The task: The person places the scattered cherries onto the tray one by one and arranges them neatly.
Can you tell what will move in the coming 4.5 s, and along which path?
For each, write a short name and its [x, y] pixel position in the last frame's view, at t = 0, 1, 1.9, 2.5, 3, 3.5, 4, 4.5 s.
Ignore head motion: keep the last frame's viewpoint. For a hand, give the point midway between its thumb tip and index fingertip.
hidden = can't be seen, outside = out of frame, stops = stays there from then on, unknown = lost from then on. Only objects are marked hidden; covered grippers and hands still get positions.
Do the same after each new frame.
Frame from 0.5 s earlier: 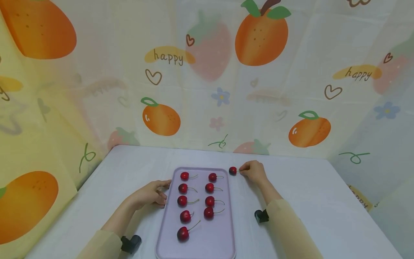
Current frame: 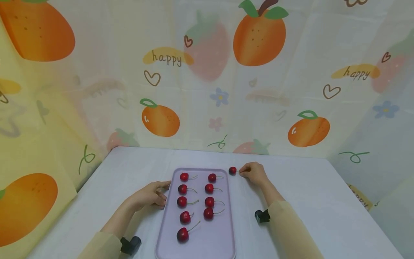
red cherry with stem: [232, 170] [233, 166] [222, 175] [217, 186] [214, 196] [212, 208] [210, 217] [208, 227]
right hand: [237, 173] [238, 168] [227, 177] [221, 188] [220, 198] [218, 209] [218, 218] [215, 225]

